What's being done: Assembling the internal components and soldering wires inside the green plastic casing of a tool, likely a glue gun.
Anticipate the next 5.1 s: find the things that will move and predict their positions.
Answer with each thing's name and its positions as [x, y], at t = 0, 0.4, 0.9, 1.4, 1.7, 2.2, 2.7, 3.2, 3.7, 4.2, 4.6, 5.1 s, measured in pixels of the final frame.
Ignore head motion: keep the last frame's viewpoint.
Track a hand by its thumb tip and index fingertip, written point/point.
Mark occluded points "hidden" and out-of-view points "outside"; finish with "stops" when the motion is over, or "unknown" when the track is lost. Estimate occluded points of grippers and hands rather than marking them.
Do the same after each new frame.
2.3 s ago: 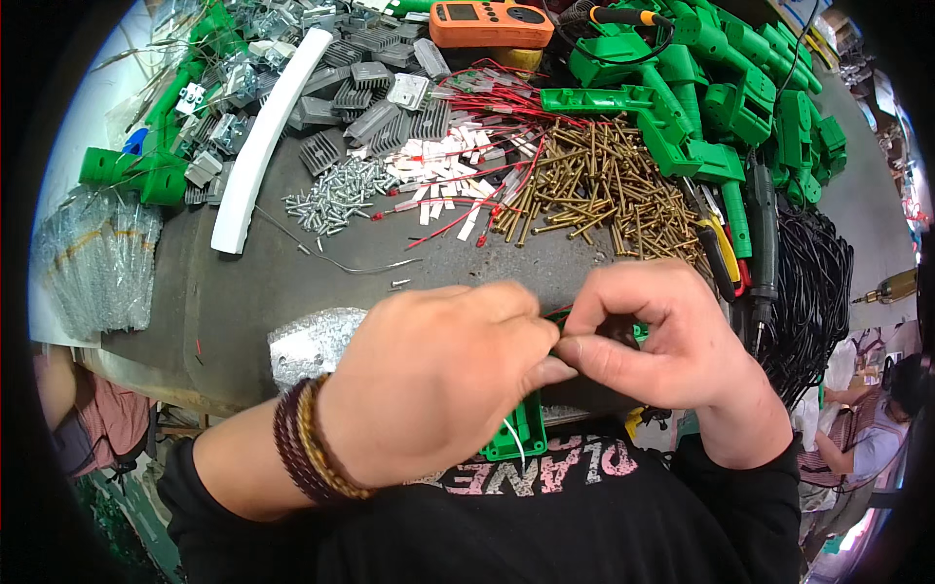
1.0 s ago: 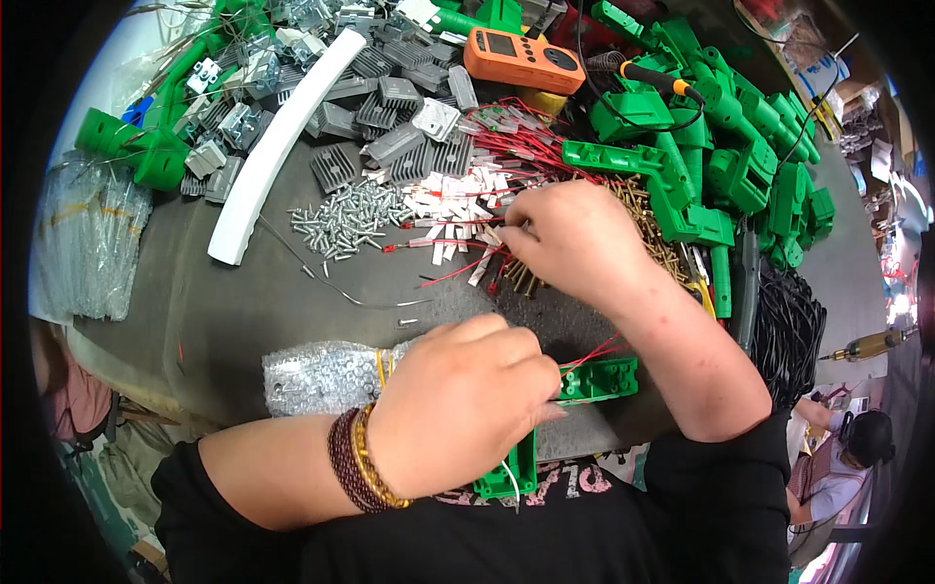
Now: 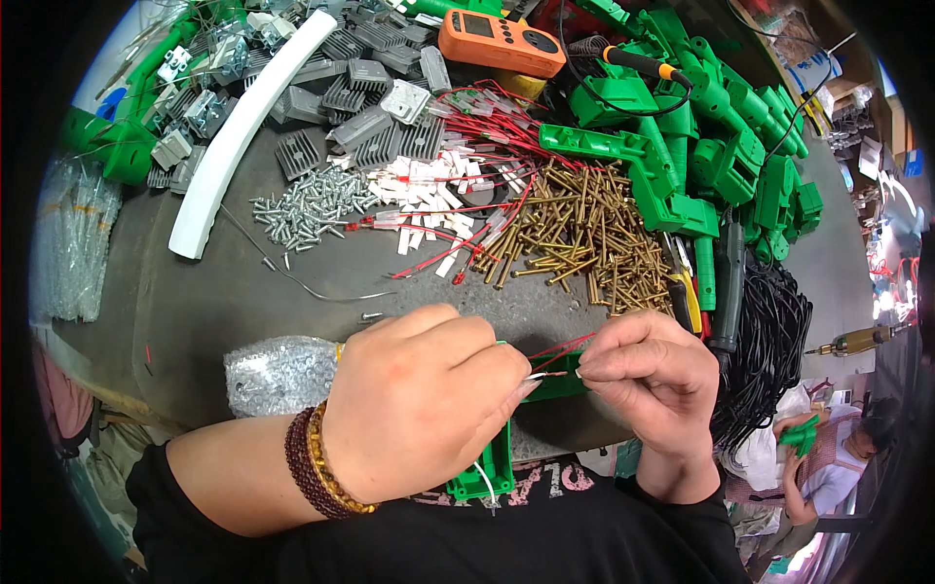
green tool casing with wires and bubble-wrapped metal head: [504, 431] [500, 431] [492, 428] [504, 431] [492, 400] [465, 382] [516, 375] [527, 375] [536, 375] [528, 369] [529, 371] [498, 364]
small white insulating sleeve: [580, 374] [548, 377] [518, 375] [523, 396] [517, 386] [506, 365] stops
left hand: [511, 389]/[507, 377] [507, 390]/[504, 378] [516, 399]/[515, 344] [504, 393]/[500, 382] [491, 358]/[496, 326] [449, 476]/[472, 467] [492, 441]/[510, 429] [499, 428]/[509, 412] [505, 435]/[504, 429] [508, 430]/[510, 414] [508, 429]/[504, 422] [498, 428]/[506, 418]
right hand: [582, 386]/[584, 369] [559, 387]/[564, 373] [541, 385]/[545, 366] [558, 390]/[564, 377] [549, 365]/[567, 354] [584, 374]/[577, 360] [546, 445]/[547, 430] [543, 423]/[562, 409] [541, 427]/[557, 420] [553, 418]/[565, 411] [551, 420]/[562, 414] [521, 423]/[555, 405]

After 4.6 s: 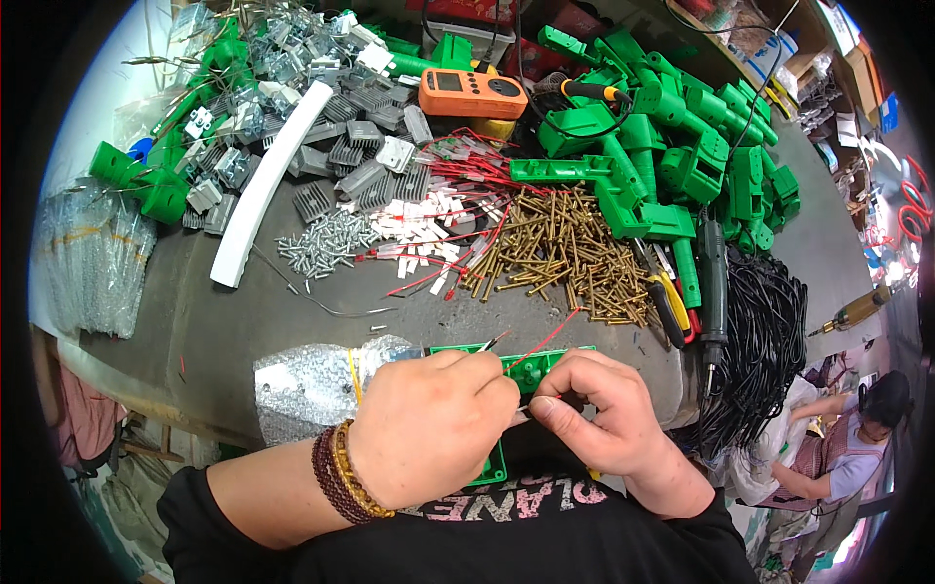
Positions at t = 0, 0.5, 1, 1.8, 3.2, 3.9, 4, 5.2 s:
green tool casing with wires and bubble-wrapped metal head: [519, 371] [490, 367] [465, 363] [481, 389] [468, 377] stops
black power cord with plug: hidden hidden hidden [811, 298] [696, 313] [695, 320] stops
left hand: [501, 421]/[494, 409] [492, 420]/[496, 406] [466, 405]/[469, 403] [564, 500]/[595, 479] [478, 215]/[481, 206] [425, 114]/[429, 114] [393, 127]/[399, 120] [526, 468]/[537, 461]
right hand: [537, 408]/[548, 402] [510, 412]/[540, 394] [486, 410]/[527, 403] [802, 309]/[803, 302] [567, 448]/[578, 436] [559, 423]/[538, 406] [562, 423]/[542, 404] [557, 480]/[557, 466]

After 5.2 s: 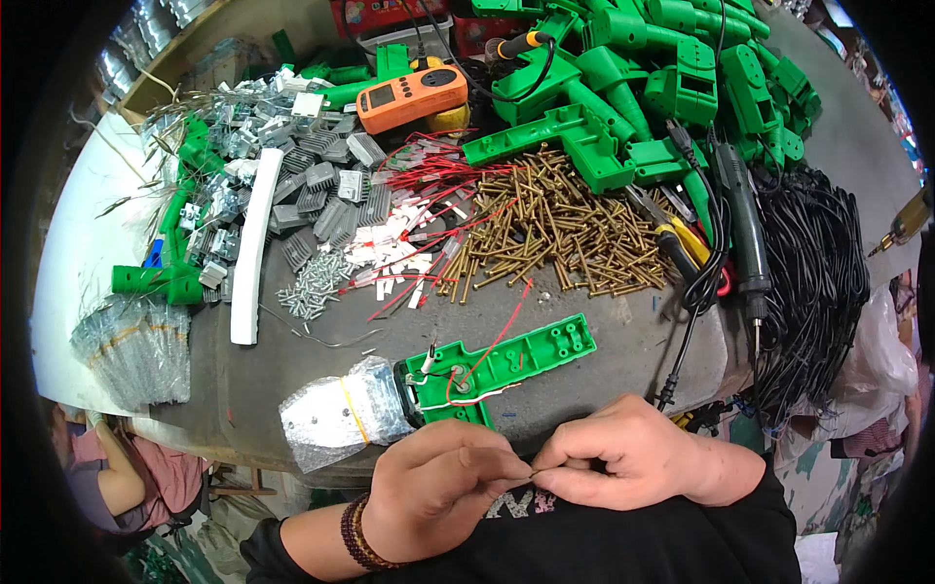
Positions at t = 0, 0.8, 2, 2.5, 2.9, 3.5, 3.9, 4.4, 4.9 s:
green tool casing with wires and bubble-wrapped metal head: [450, 385] [450, 385] [456, 369] [451, 373] [450, 375] [448, 377] [448, 375] [454, 380] [513, 363]
black power cord with plug: [706, 280] [690, 281] [683, 279] [670, 282] [671, 284] [655, 289] [663, 288] [694, 276] [707, 280]
left hand: [513, 475]/[514, 470] [499, 465]/[481, 461] [480, 414]/[486, 388] [480, 423]/[485, 402] [479, 429]/[484, 411] [482, 441]/[490, 427] [497, 450]/[489, 431] [494, 446]/[498, 427] [506, 354]/[494, 330]
right hand: [541, 488]/[545, 473] [554, 461]/[515, 436] [530, 402]/[524, 401] [519, 405]/[520, 396] [531, 412]/[530, 405] [529, 437]/[525, 423] [527, 441]/[515, 422] [539, 440]/[542, 428] [566, 416]/[558, 408]

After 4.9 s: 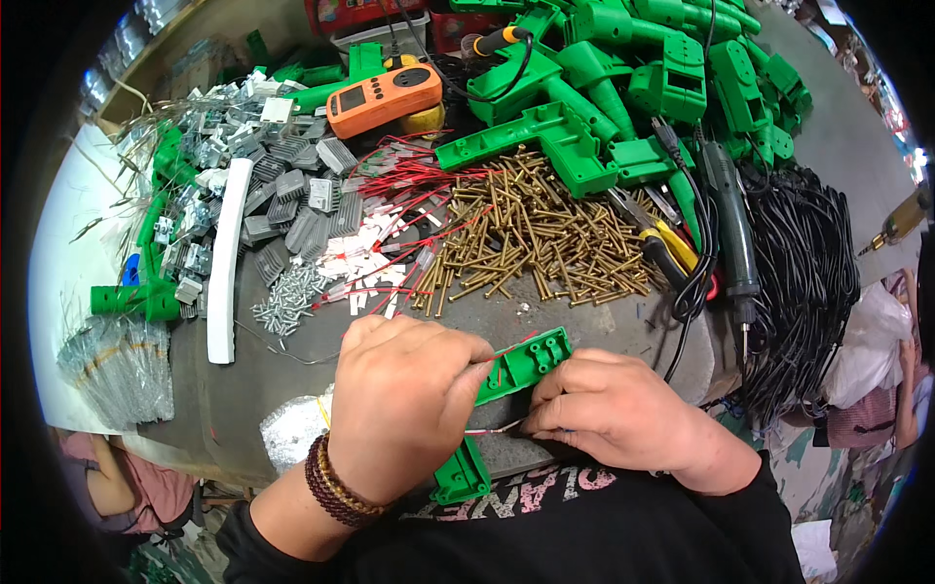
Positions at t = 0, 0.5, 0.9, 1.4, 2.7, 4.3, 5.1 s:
green tool casing with wires and bubble-wrapped metal head: [489, 383] [452, 397] [492, 365] [502, 364] [506, 366] [427, 383] [510, 363]
black power cord with plug: [694, 292] [688, 297] [679, 295] [679, 296] [679, 275] [612, 196] [612, 196]
left hand: [481, 374]/[468, 350] [488, 398]/[486, 384] [490, 391]/[494, 380] [493, 406]/[501, 397] [509, 407]/[508, 397] [525, 423]/[541, 394] [506, 412]/[516, 398]
right hand: [547, 434]/[537, 427] [520, 396]/[521, 376] [523, 395]/[527, 381] [535, 397]/[535, 372] [579, 405]/[599, 386] [410, 281]/[402, 264] [581, 391]/[575, 374]

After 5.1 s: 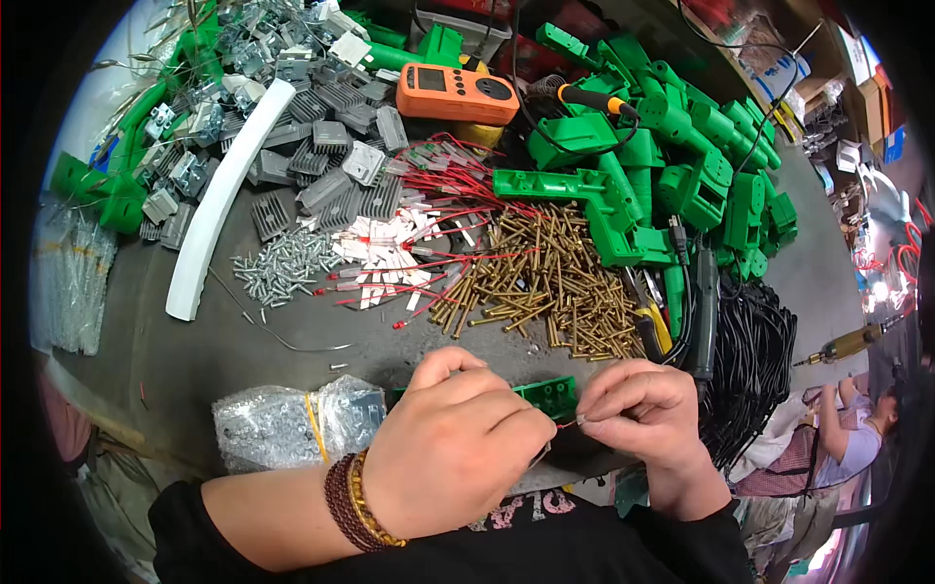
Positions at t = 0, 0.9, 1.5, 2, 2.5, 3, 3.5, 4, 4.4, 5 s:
green tool casing with wires and bubble-wrapped metal head: [533, 397] [548, 397] [546, 400] [551, 402] [422, 436] [369, 435] stops
black power cord with plug: [682, 328] [675, 345] [677, 355] [680, 361] [673, 357] [579, 452] stops
black and yellow soldering iron: [587, 98] [587, 98] [587, 98] [587, 98] [587, 98] [587, 98] [680, 92] [610, 320] [600, 324] [604, 330]
thin silver solder wire: [272, 336] [272, 336] [272, 336] [272, 336] [272, 336] [335, 346] [175, 409] [194, 377] [206, 379] [219, 384]
left hand: [521, 442]/[543, 431] [524, 436]/[528, 422] [524, 435]/[519, 431] [528, 433]/[520, 436] [370, 489]/[350, 357] [335, 359]/[319, 341] [331, 484]/[343, 495] [375, 493]/[395, 479] [379, 505]/[398, 483] [395, 495]/[411, 489]
right hand: [585, 432]/[586, 417] [563, 425]/[572, 414] [559, 421]/[563, 417] [555, 423]/[566, 418] [587, 468]/[598, 443] [669, 190]/[672, 160] [707, 102]/[709, 72] [698, 248]/[638, 227] [692, 250]/[628, 220] [705, 261]/[643, 229]

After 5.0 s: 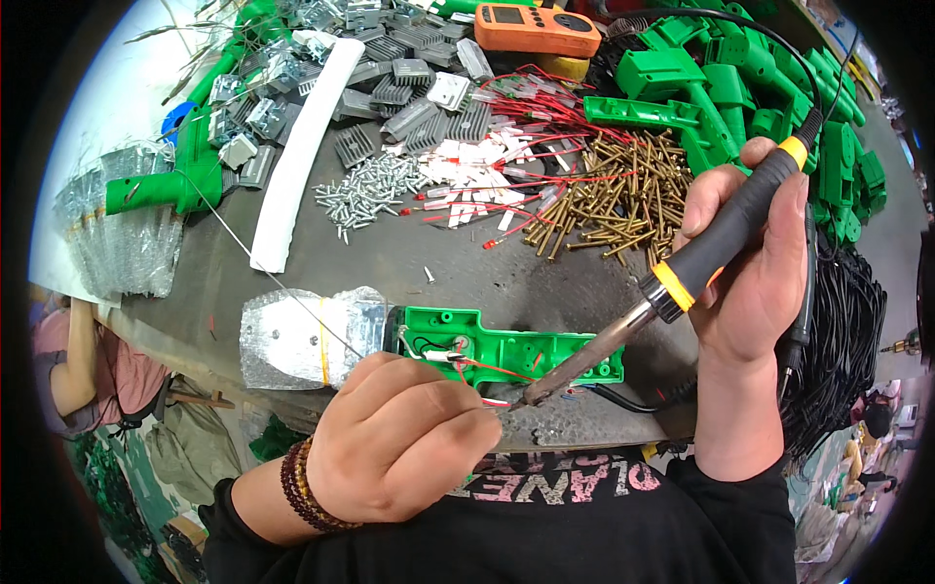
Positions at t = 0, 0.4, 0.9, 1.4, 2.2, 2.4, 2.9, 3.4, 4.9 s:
black power cord with plug: [672, 397] [672, 397] [672, 397] [672, 397] [672, 397] [672, 397] [672, 397] [672, 397] [757, 305]
black and yellow soldering iron: [709, 248] [721, 247] [729, 231] [718, 225] [714, 224] [720, 224] [758, 262] [759, 255] [648, 7]
thin silver solder wire: [285, 291] [265, 285] [228, 291] [236, 287] [252, 281] [238, 285] [286, 323] [291, 318] [362, 114]
left hand: [466, 430]/[484, 419] [432, 412]/[452, 412] [416, 359]/[407, 370] [410, 337]/[406, 340] [418, 334]/[427, 332] [386, 342]/[384, 334] [512, 438]/[514, 470] [515, 413]/[520, 439] [464, 413]/[483, 396]
right hand: [806, 176]/[740, 139] [814, 185]/[750, 143] [824, 196]/[772, 145] [838, 208]/[786, 152] [839, 208]/[791, 151] [838, 206]/[790, 146] [847, 190]/[800, 146] [850, 194]/[802, 149] [604, 410]/[625, 379]

